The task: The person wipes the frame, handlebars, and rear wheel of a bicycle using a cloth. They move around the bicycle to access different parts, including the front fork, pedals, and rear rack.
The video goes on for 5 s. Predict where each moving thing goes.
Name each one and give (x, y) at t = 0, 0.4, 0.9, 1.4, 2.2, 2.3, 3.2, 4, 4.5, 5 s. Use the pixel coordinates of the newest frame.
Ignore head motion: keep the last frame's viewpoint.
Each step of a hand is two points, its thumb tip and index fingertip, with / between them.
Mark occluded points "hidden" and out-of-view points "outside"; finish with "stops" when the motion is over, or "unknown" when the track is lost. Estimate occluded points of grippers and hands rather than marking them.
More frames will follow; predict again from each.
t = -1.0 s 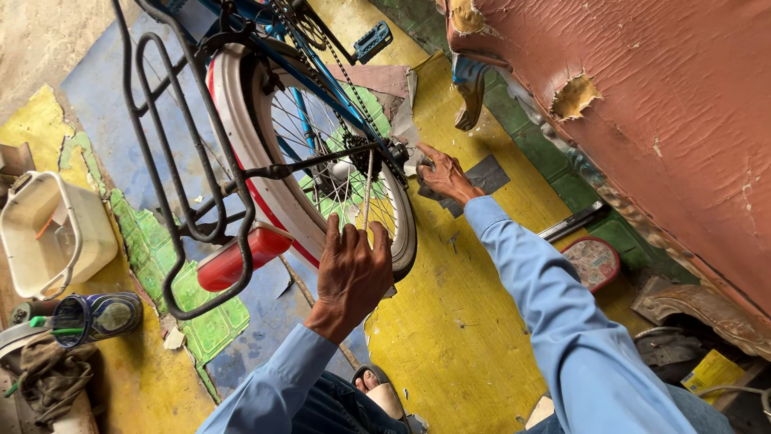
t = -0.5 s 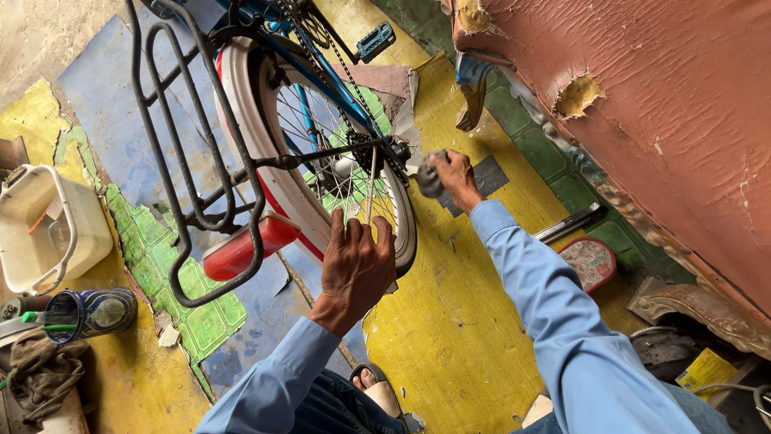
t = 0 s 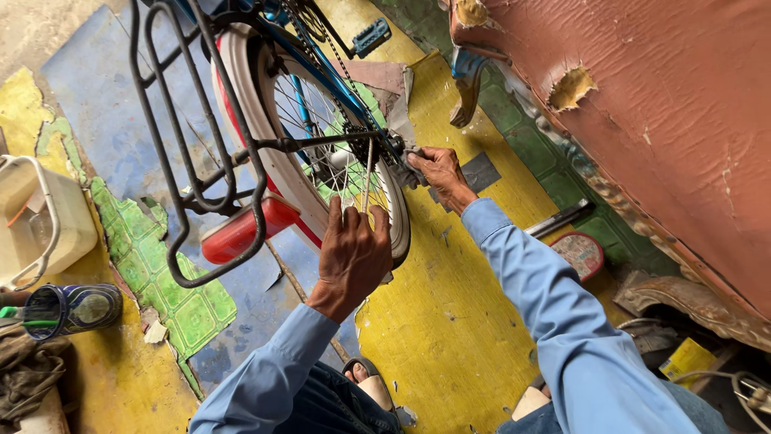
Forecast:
grey cleaning cloth: (411, 166) (410, 165) (399, 224) (403, 228) (390, 216) (390, 215) (387, 216) (399, 206) (397, 194) hidden
blue bicycle with black rear rack: (293, 111) (293, 109) (292, 111) (293, 113) (291, 107) (292, 108) (284, 124) (285, 125) (276, 129) (269, 134)
left hand: (380, 228)/(370, 208) (372, 231)/(368, 215) (373, 230)/(367, 214) (376, 226)/(370, 214) (370, 224)/(369, 217) (374, 224)/(373, 213) (269, 191)/(269, 173) (274, 195)/(270, 180) (285, 200)/(276, 178) (283, 196)/(279, 174)
right hand: (404, 150)/(402, 154) (409, 148)/(408, 156) (398, 215)/(389, 209) (407, 224)/(394, 219) (383, 207)/(384, 202) (383, 206)/(385, 201) (384, 215)/(385, 219) (388, 207)/(387, 199) (396, 192)/(398, 190) (380, 204)/(367, 179)

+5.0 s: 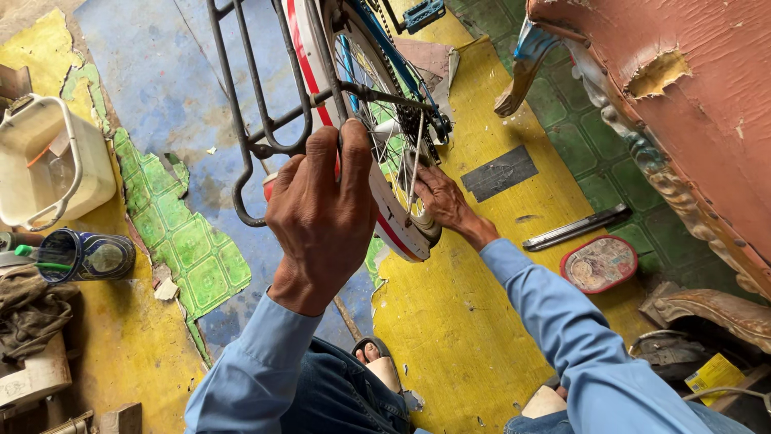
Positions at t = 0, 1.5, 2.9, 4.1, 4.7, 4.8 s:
left hand: (349, 148)/(354, 121) (350, 147)/(355, 120) (354, 158)/(358, 129) (357, 166)/(361, 129) stops
right hand: (413, 184)/(404, 157) (426, 147)/(402, 150) (433, 151)/(389, 147) (434, 154)/(398, 135) (436, 146)/(395, 128) (434, 140)/(391, 127)

